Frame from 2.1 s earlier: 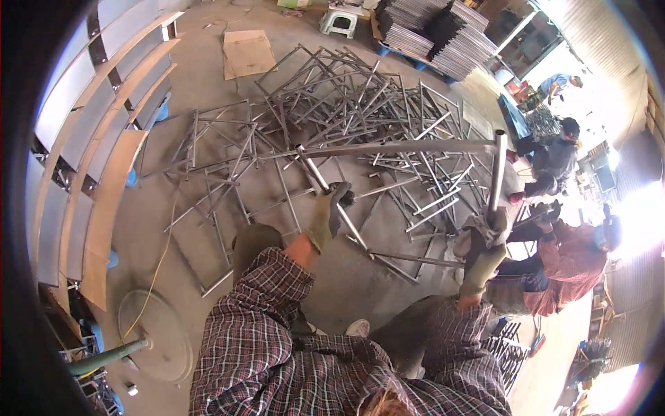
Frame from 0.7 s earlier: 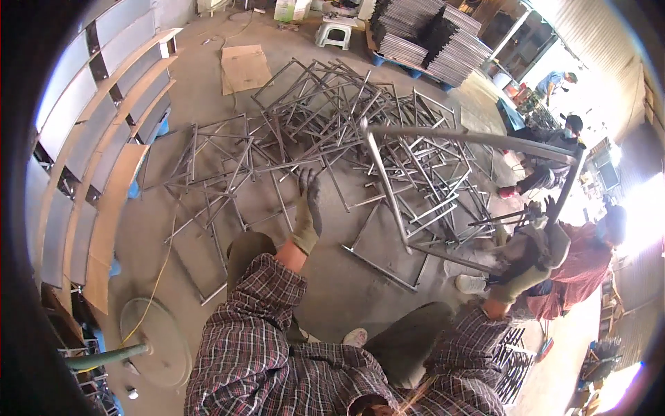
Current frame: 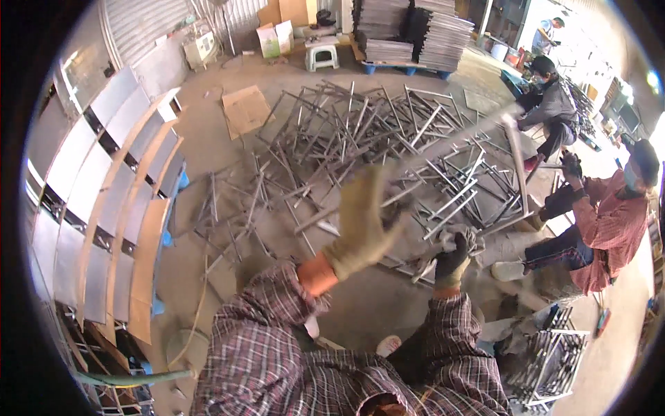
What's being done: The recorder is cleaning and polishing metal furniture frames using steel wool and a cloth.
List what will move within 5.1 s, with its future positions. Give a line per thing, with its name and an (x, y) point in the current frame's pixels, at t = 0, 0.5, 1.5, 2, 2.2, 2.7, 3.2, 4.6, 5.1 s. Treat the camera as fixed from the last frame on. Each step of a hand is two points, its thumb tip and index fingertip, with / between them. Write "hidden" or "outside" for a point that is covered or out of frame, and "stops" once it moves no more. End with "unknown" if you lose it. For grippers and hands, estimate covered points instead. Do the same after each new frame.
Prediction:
rectangular metal tube frame: (442, 198) (447, 218) (391, 206) (432, 193) (435, 201) (404, 205) (448, 207) (375, 208) (443, 189)
gray cloth rag: (449, 248) (470, 255) (486, 175) (495, 205) (497, 207) (495, 198) (446, 245) (461, 154) (507, 236)
left hand: (413, 206)/(401, 166) (386, 203)/(380, 194) (335, 209)/(342, 206) (331, 195)/(337, 193) (338, 191)/(344, 190) (347, 187)/(351, 189) (384, 193)/(376, 195) (339, 206)/(347, 209) (329, 176)/(336, 181)
right hand: (462, 237)/(458, 230) (479, 233)/(484, 230) (497, 178)/(486, 165) (515, 185)/(512, 173) (527, 175)/(525, 171) (510, 193)/(505, 185) (467, 228)/(466, 224) (454, 143)/(459, 125) (517, 212)/(518, 198)

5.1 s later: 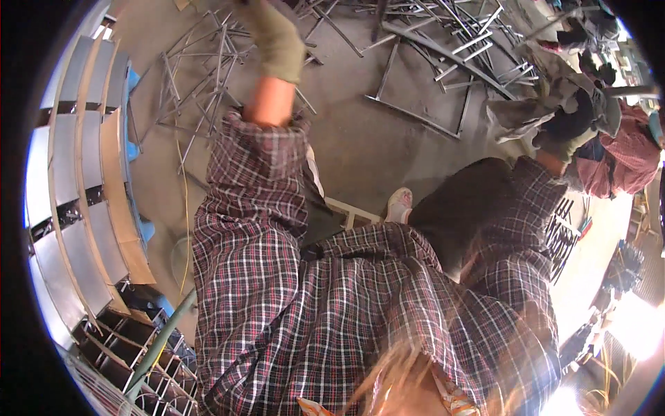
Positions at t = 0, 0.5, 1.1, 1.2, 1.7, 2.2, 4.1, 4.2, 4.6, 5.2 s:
rectangular metal tube frame: (488, 26) (460, 41) (440, 43) (428, 44) (455, 27) (519, 43) (546, 147) (547, 173) (519, 221) (494, 55)
gray cloth rag: (551, 104) (495, 93) (548, 74) (535, 35) (554, 50) (512, 113) (526, 163) (520, 179) (494, 221) (570, 141)
left hand: (315, 1)/(325, 7) (378, 4)/outside (333, 40)/(330, 43) (353, 51)/(358, 55) (355, 30)/(360, 32) outside (558, 74)/(553, 52) (549, 104)/(555, 90) (524, 171)/(538, 165) (389, 47)/(395, 52)
right hand: (566, 84)/(568, 71) (517, 90)/(526, 84) (524, 72)/(520, 61) (518, 50)/(509, 35) (545, 62)/(540, 47) (518, 118)/(532, 109) (534, 183)/(536, 168) (520, 191)/(529, 182) (497, 235)/(500, 232) (554, 130)/(559, 124)

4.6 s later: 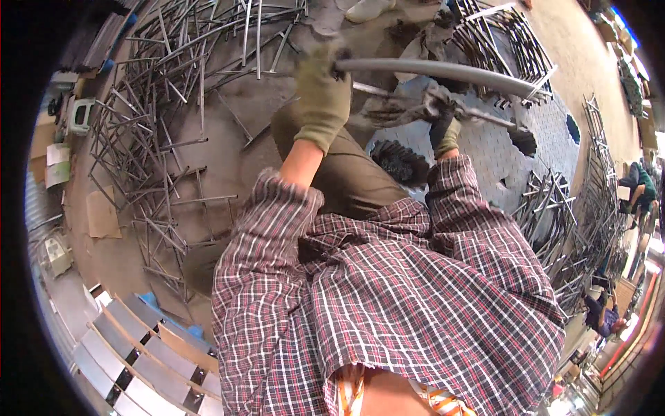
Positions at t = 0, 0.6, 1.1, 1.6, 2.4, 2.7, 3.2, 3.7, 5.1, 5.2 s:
rectangular metal tube frame: (426, 85) (217, 52) (170, 123) (155, 148) (165, 118) (185, 96) (175, 60) (163, 75) (202, 45) (204, 39)
gray cloth rag: (416, 107) (299, 3) (138, 30) (406, 55) (430, 96) stops
steel wool ball: (400, 164) (400, 164) (400, 164) (400, 164) (400, 164) (403, 149) (406, 126) outside (255, 102) (258, 97)
left hand: (346, 65)/(343, 48) (191, 138)/(201, 130) (192, 142)/(201, 136) (145, 198)/(148, 204) (150, 188)/(149, 177) (165, 177)/(170, 175) (155, 159)/(162, 150) (153, 144)/(169, 167) (213, 135)/(217, 123) (213, 132)/(217, 120)
right hand: (440, 109)/(441, 102) (316, 7)/outside (184, 9)/(179, 9) (438, 39)/(437, 34) (415, 134)/(410, 122) (366, 150)/(362, 136) (403, 107)/(402, 94) outside (295, 100)/(291, 81) (296, 97)/(293, 79)

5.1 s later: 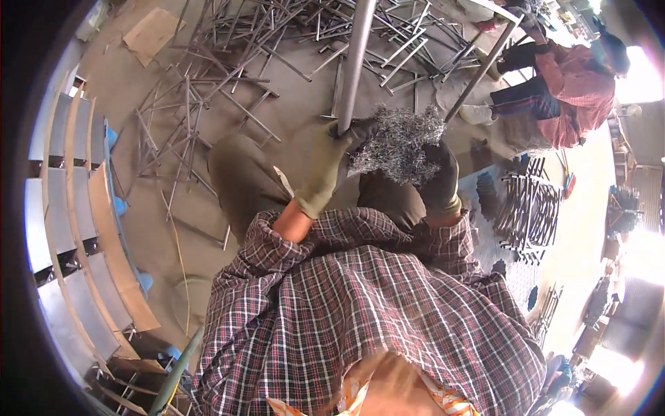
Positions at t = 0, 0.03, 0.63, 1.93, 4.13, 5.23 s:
rectangular metal tube frame: (416, 73) (421, 71) (445, 85) (489, 107) (457, 101) (448, 91)
steel wool ball: (398, 144) (402, 142) (564, 29) (598, 96) (584, 66) (550, 62)
left hand: (357, 133)/(362, 125) (359, 131)/(364, 123) (365, 147)/(370, 140) (412, 117)/(420, 129) (391, 112)/(402, 113) (399, 103)/(409, 101)
right hand: (406, 159)/(414, 144) (408, 158)/(416, 143) (490, 77)/(528, 42) (484, 84)/(480, 29) (546, 69)/(553, 48) (524, 72)/(534, 48)

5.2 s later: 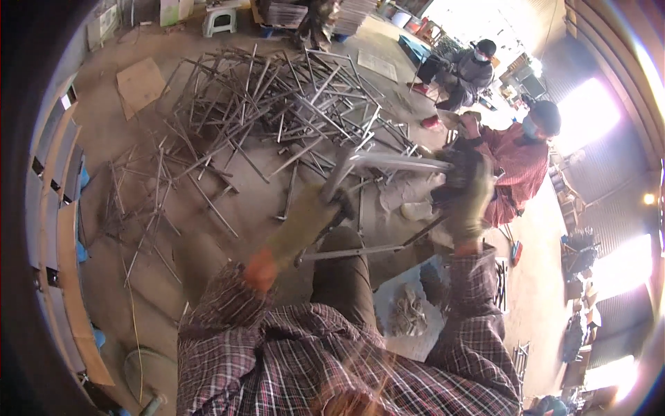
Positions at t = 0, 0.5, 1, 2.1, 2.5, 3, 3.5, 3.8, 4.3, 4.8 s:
rectangular metal tube frame: (384, 203) (405, 208) (375, 207) (369, 196) (372, 199) (374, 207) (381, 209) (383, 209) (371, 210) (379, 197)
steel wool ball: (453, 175) (414, 183) (465, 164) (489, 156) (502, 156) (520, 193) (502, 168) (499, 167) (464, 185) (447, 190)
left hand: (346, 216)/(354, 214) (351, 222)/(355, 218) (325, 215)/(333, 216) (397, 157)/(389, 136) (410, 163)/(406, 153) (402, 176)/(404, 170) (414, 179)/(413, 174) (420, 176)/(420, 171) (400, 171)/(397, 166) (395, 158)/(392, 154)
right hand: (448, 175)/(456, 153) (432, 173)/(446, 145) (457, 170)/(461, 147) (500, 160)/(508, 139) (504, 158)/(505, 147) (529, 182)/(535, 170) (499, 175)/(522, 157) (500, 166)/(506, 149) (475, 186)/(479, 176) (442, 181)/(459, 173)

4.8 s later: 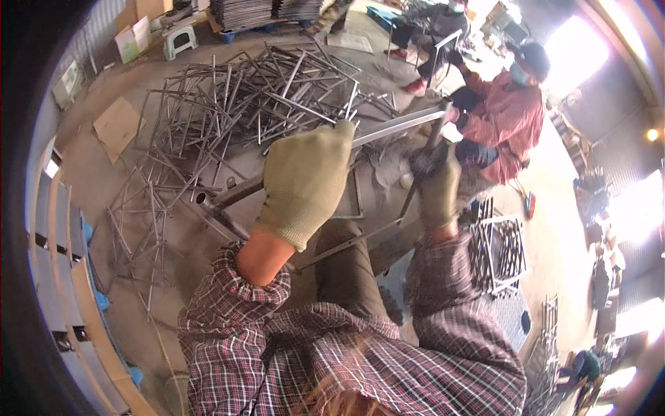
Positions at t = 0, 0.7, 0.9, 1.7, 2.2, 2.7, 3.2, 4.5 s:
rectangular metal tube frame: (338, 192) (331, 201) (326, 200) (329, 207) (334, 209) (321, 208) (314, 209) (338, 189)
steel wool ball: (428, 162) (424, 202) (415, 200) (452, 155) (463, 141) (440, 157) (407, 159) (450, 102)
left hand: (346, 145)/(342, 141) (336, 153)/(332, 149) (346, 160)/(337, 150) (353, 162)/(355, 154) (360, 162)/(362, 154) (347, 162)/(343, 153) (312, 147)/(310, 142) (336, 153)/(334, 138)
right hand: (420, 154)/(438, 141) (410, 203)/(426, 170) (403, 206)/(408, 181) (427, 156)/(443, 142) (437, 153)/(461, 133) (416, 161)/(437, 141) (393, 172)/(411, 146) (427, 102)/(440, 84)

